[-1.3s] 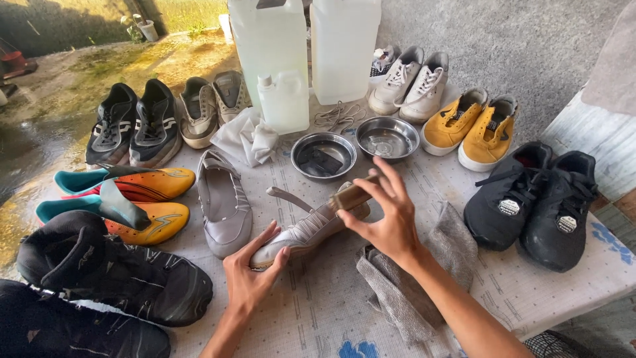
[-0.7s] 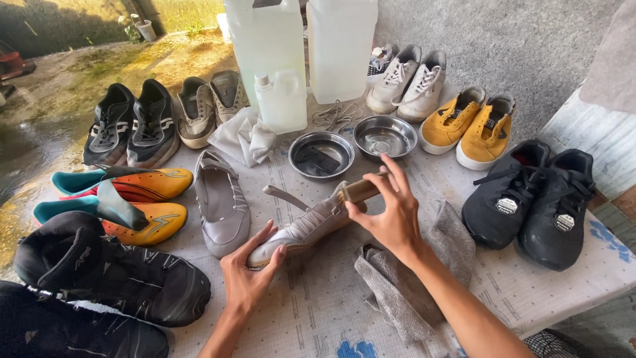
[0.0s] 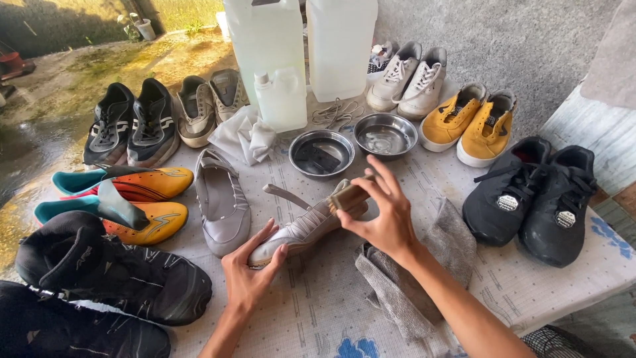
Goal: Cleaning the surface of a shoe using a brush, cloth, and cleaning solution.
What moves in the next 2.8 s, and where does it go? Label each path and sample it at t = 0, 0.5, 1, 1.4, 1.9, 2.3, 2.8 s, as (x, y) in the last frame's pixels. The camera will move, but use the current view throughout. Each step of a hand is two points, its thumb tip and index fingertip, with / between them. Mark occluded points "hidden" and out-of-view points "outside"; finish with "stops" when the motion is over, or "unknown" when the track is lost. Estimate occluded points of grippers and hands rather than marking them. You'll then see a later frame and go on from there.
wooden shoe brush: (352, 196) (365, 183) (341, 198) (342, 200) (359, 189) (363, 189) (367, 186)
right hand: (339, 212)/(354, 181) (351, 195)/(366, 171) (334, 217)/(341, 180) (334, 219)/(342, 184) (342, 206)/(355, 174) (346, 204)/(362, 175) (349, 201)/(366, 172)

